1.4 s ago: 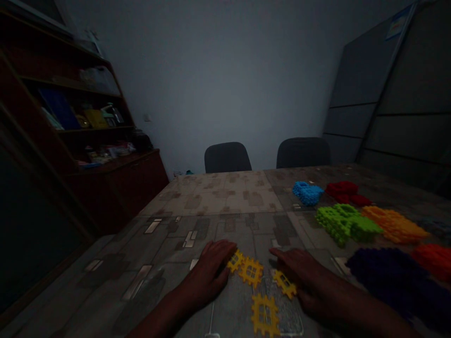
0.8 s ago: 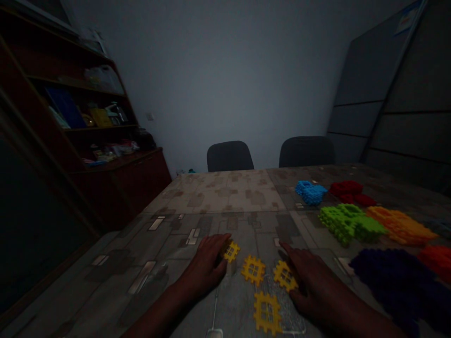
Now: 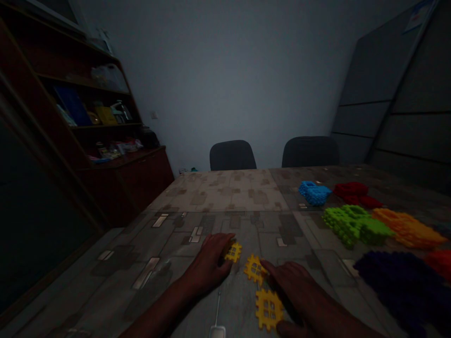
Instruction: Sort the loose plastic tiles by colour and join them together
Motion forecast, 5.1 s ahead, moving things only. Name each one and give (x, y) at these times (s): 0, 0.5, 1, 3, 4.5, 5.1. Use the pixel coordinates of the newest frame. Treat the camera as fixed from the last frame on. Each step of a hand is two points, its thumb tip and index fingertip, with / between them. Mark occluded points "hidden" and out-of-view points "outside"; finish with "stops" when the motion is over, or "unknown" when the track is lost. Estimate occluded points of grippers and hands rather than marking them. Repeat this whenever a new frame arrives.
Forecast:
yellow square plastic tile: (233, 252) (231, 250) (228, 248) (228, 249) (254, 271) (275, 277)
yellow square plastic tile: (256, 269) (256, 268) (252, 269) (300, 269) hidden hidden
left hand: (226, 262)/(235, 236) (224, 260)/(232, 233) (222, 258)/(229, 233) (223, 259)/(230, 235) (249, 288)/(248, 240) (249, 283)/(250, 234)
right hand: (286, 324)/(261, 264) (273, 280)/(260, 258) (256, 284)/(244, 245) (311, 273)/(286, 247) (273, 297)/(262, 244) (279, 295)/(269, 240)

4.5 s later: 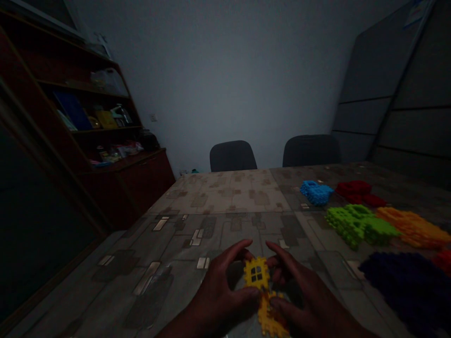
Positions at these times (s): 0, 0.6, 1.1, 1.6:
yellow square plastic tile: (256, 274) (277, 281) hidden hidden
left hand: (252, 292)/(250, 243) (251, 288)/(251, 237) (238, 265)/(243, 235) (237, 266)/(245, 240)
right hand: (276, 302)/(264, 246) (283, 300)/(270, 242) (277, 332)/(250, 268) (281, 332)/(253, 273)

